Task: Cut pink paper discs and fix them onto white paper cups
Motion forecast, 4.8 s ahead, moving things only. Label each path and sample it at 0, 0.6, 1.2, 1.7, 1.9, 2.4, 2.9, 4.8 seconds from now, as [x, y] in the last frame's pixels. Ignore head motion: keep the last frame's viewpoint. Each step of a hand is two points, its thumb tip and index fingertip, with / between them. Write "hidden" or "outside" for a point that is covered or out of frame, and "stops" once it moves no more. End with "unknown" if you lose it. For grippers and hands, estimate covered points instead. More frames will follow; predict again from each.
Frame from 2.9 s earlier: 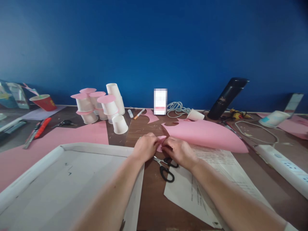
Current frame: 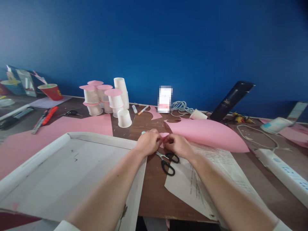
right hand: [165, 145]/[164, 144] [164, 145]/[166, 146] [166, 145]/[166, 146] [165, 145]/[166, 146] [165, 145]/[165, 146] [167, 144]/[167, 146] [167, 145]/[165, 146] [168, 150]/[165, 150]

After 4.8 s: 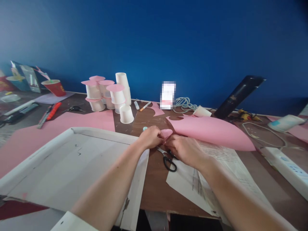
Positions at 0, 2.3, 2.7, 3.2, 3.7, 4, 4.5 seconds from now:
right hand: [170, 146]/[167, 147] [168, 141]/[166, 144] [169, 146]/[164, 148] [174, 152]/[165, 148] [172, 148]/[166, 150] [171, 143]/[166, 145] [170, 140]/[168, 142]

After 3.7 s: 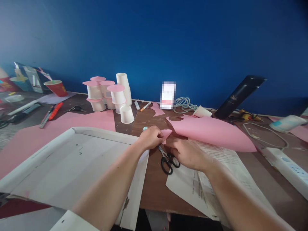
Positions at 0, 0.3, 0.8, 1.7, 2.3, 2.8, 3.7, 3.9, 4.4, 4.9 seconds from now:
small pink paper disc: [166, 135] [166, 135] [166, 135] [172, 135] stops
small teal tape roll: [145, 129] [145, 129] [145, 129] [157, 130] [165, 131] [167, 135] [165, 138] [165, 137] [147, 130] [144, 131]
right hand: [172, 148]/[166, 149] [171, 143]/[166, 145] [170, 140]/[168, 142] [171, 136]/[169, 138] [170, 132]/[166, 132] [170, 135]/[169, 135] [169, 136]/[169, 141] [168, 136]/[168, 140] [176, 128]/[175, 132] [172, 131]/[172, 136]

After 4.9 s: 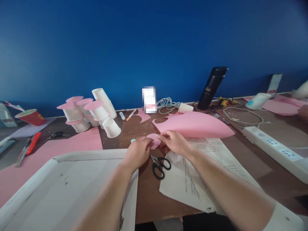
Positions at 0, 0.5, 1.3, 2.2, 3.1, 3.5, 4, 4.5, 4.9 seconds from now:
small pink paper disc: [154, 141] [151, 137] [149, 142] [146, 142] [144, 140] [145, 143] stops
left hand: [148, 145]/[154, 144] [153, 145]/[153, 143] [149, 139]/[149, 144] [148, 139]/[148, 143] [147, 138]/[148, 142] [148, 138]/[148, 143] [148, 138]/[149, 142] stops
right hand: [156, 136]/[159, 140] [155, 136]/[156, 137] [155, 142]/[156, 142] [156, 141]/[156, 142] [152, 144]/[152, 146] [155, 143]/[157, 142] [152, 144]/[156, 145] stops

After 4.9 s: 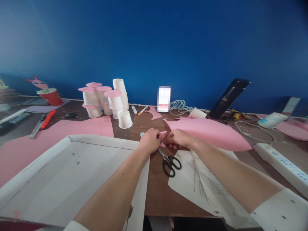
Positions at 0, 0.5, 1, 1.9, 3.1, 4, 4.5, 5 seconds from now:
left hand: [163, 136]/[160, 139] [163, 136]/[160, 141] [161, 137]/[161, 140] [160, 137]/[161, 141] [160, 138]/[161, 141] [161, 137]/[161, 141] [161, 137]/[160, 141] [162, 143]/[162, 141]
right hand: [164, 142]/[167, 144] [167, 139]/[167, 140] [168, 141]/[165, 142] [171, 141]/[165, 141] [168, 140]/[164, 141] [167, 142]/[165, 142] stops

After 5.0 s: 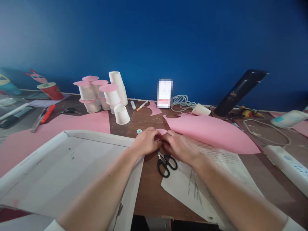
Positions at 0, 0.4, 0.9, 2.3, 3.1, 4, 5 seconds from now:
small pink paper disc: [161, 133] [162, 133] [162, 134] [163, 134] [162, 136] [164, 125] [162, 125]
left hand: [159, 141]/[159, 139] [160, 141]/[160, 140] [160, 141]/[160, 139] [160, 142]/[161, 140] [160, 137]/[161, 140] [157, 125]/[154, 122] [161, 128]/[157, 136]
right hand: [165, 143]/[163, 140] [165, 142]/[163, 140] [166, 142]/[162, 141] [168, 142]/[161, 143] [166, 140]/[163, 141] [169, 129]/[171, 134] [164, 131]/[170, 137]

